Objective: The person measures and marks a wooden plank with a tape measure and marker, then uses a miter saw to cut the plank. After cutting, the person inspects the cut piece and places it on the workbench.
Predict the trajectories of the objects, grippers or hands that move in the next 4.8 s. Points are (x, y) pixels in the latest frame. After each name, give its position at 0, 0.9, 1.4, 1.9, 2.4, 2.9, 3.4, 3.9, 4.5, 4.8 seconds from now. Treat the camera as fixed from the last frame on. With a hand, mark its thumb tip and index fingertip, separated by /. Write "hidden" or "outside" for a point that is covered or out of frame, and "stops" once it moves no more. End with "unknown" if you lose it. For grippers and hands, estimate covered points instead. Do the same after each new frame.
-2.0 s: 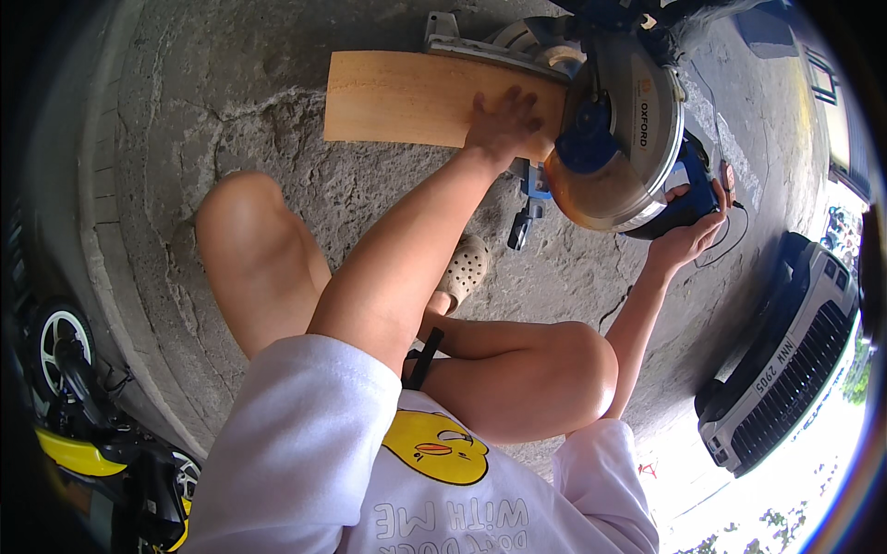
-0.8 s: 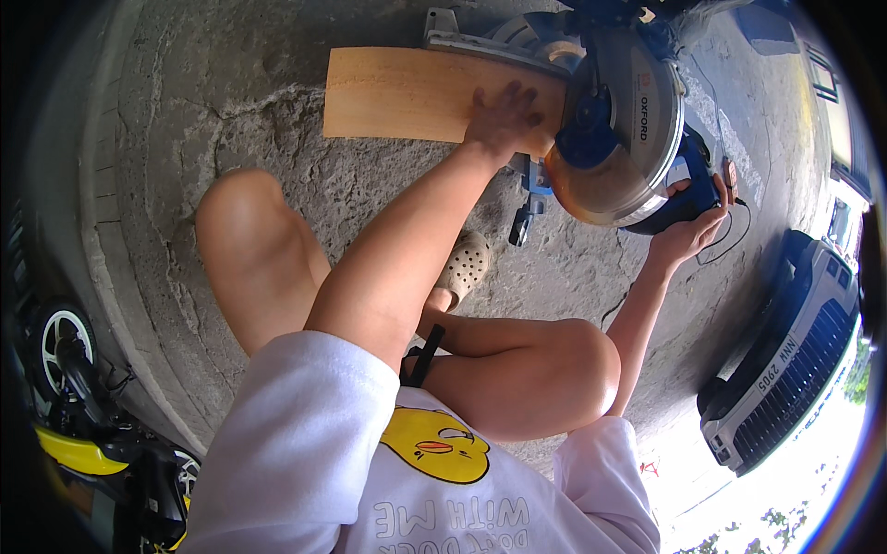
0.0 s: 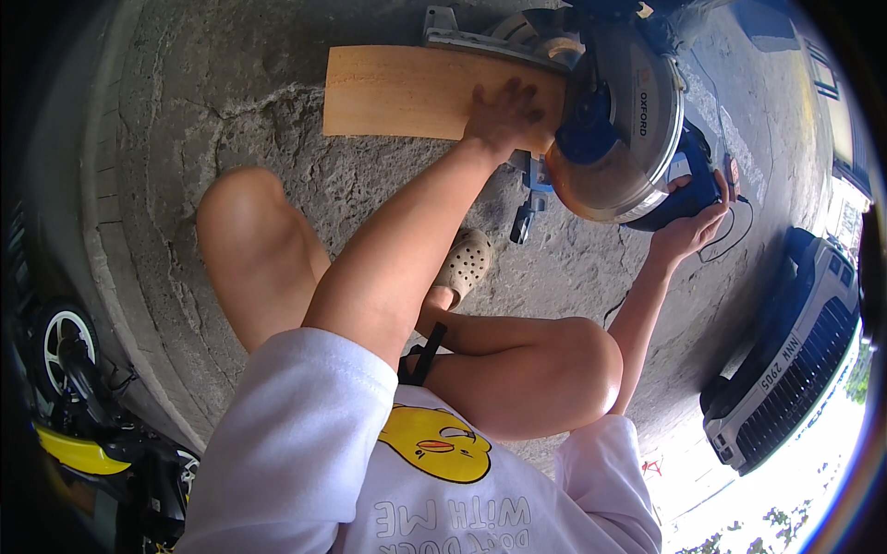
wooden plank with a saw cut: (445, 93) (445, 93) (445, 93) (445, 93) (445, 93) (445, 93) (445, 93) (445, 93) (446, 88) (392, 114)
blue and silver miter saw: (618, 123) (618, 123) (618, 122) (616, 122) (617, 122) (629, 114) (687, 92) (684, 65) stops

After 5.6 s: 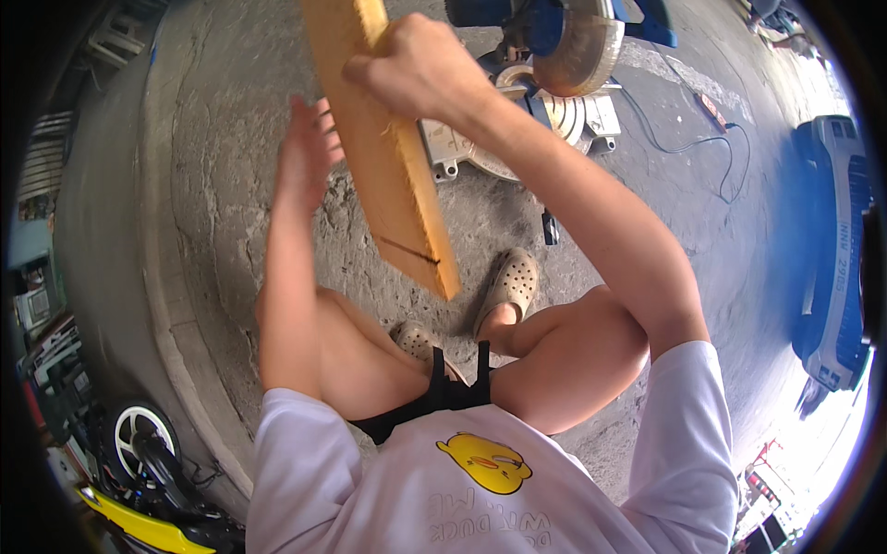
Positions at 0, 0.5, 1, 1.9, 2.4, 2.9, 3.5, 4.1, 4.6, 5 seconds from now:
wooden plank with a saw cut: (374, 125) (379, 138) (388, 128) (382, 145) (378, 146) (378, 146) (389, 58) outside (256, 2) (236, 27)
left hand: (296, 96)/(325, 94) (327, 102)/(375, 97) (284, 107)/(307, 108) (264, 119)/(284, 118) (258, 120)/(279, 124) (259, 118)/(280, 122) (189, 154)/(265, 97) (238, 128)/(268, 105) (225, 113)/(244, 97) (217, 121)/(227, 110)
right hand: (353, 71)/(388, 72) (298, 90)/(359, 97) (403, 61)/(397, 77) (405, 67)/(387, 77) (403, 64)/(384, 76) (401, 64)/(384, 76) (430, 16)/(423, 8) (420, 2)/outside (478, 71)/(478, 78) (632, 269)/(640, 272)

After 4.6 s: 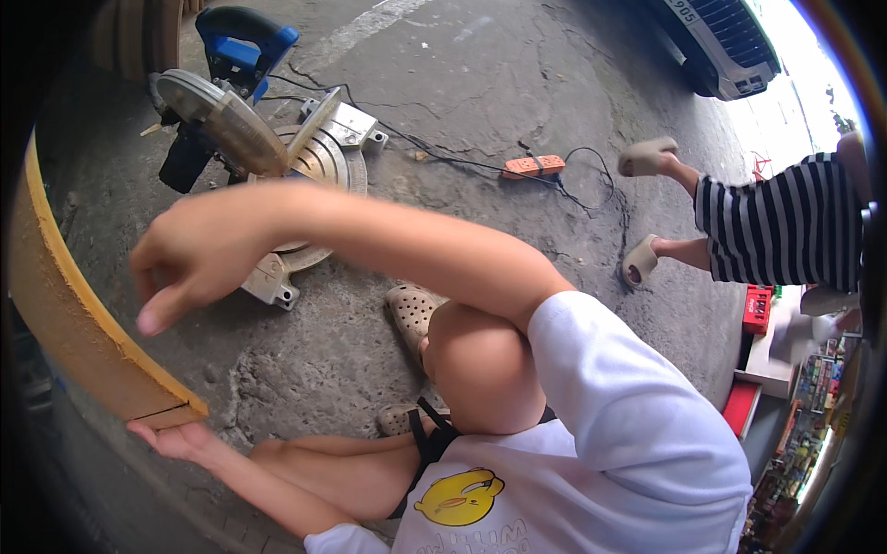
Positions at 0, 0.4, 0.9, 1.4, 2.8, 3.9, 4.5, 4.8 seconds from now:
wooden plank with a saw cut: (72, 325) (81, 342) (77, 357) (78, 349) (94, 358) (100, 346) (74, 388) (212, 215)
orange power strip: (534, 166) (534, 166) (534, 166) (534, 166) (518, 166) (512, 168) (463, 218) (463, 218)
black power cord: (506, 172) (506, 172) (514, 182) (499, 272) (489, 270) stops
left hand: (129, 426)/(127, 399) (132, 425)/(131, 407) (133, 441)/(135, 434) (130, 442)/(131, 435) (135, 455)/(135, 450) (140, 461)/(137, 446) (151, 499)/(141, 478) (145, 452)/(141, 411)
right hand: (155, 334)/(178, 299) (494, 202)/(504, 196) (513, 212)/(517, 211) (554, 269)/(552, 256) (531, 168)/(538, 168) (534, 168)/(541, 167) (499, 191)/(508, 181) (406, 258)/(363, 201)

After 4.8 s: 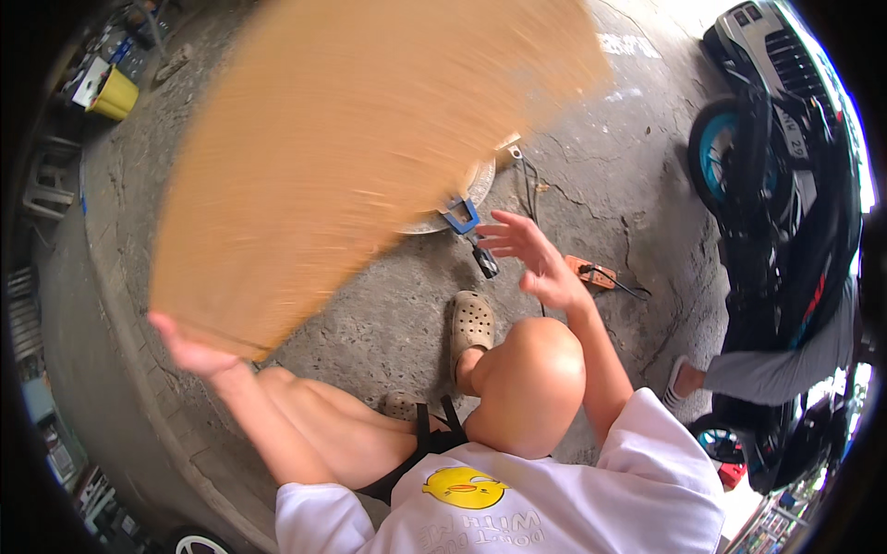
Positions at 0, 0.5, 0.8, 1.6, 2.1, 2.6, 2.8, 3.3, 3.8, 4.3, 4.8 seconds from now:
wooden plank with a saw cut: (353, 138) (505, 232) (501, 241) (494, 225) (504, 117) outside hidden hidden hidden hidden hidden
left hand: (153, 317)/(171, 276) (362, 221)/(392, 221) (342, 228)/(389, 220) (374, 243)/(370, 215) (272, 154)/(266, 116) (171, 96)/(270, 48) unknown
right hand: (534, 278)/(507, 207) (574, 231)/(565, 217) (569, 231)/(559, 219) (575, 230)/(561, 210) (619, 161)/(598, 129) outside unknown

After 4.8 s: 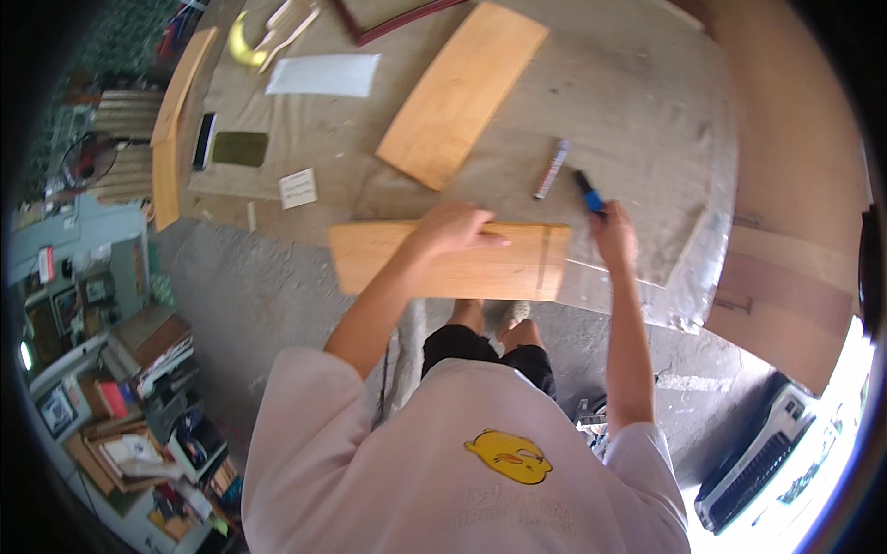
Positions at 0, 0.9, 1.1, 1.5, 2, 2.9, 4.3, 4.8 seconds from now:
blue and black hand tool: (596, 205) (662, 212) stops
white marker pen: (552, 168) (552, 168) (545, 174) (612, 218) (537, 325) (545, 320) stops
clear plastic ruler: hidden (356, 173) (345, 174) (415, 201) (520, 248) (530, 266) (526, 266) (535, 266)
left hand: (505, 247)/(476, 229) (356, 178)/(340, 172) (337, 170)/(322, 169) (369, 175)/(333, 156) (531, 263)/(534, 246) (534, 285)/(544, 224) unknown
right hand: (595, 215)/(604, 207) (576, 187)/(563, 167) (559, 171)/(550, 158) (602, 219)/(607, 224) (517, 319)/(519, 318) (528, 306)/(530, 303) (526, 304)/(528, 302) (536, 307)/(539, 304)

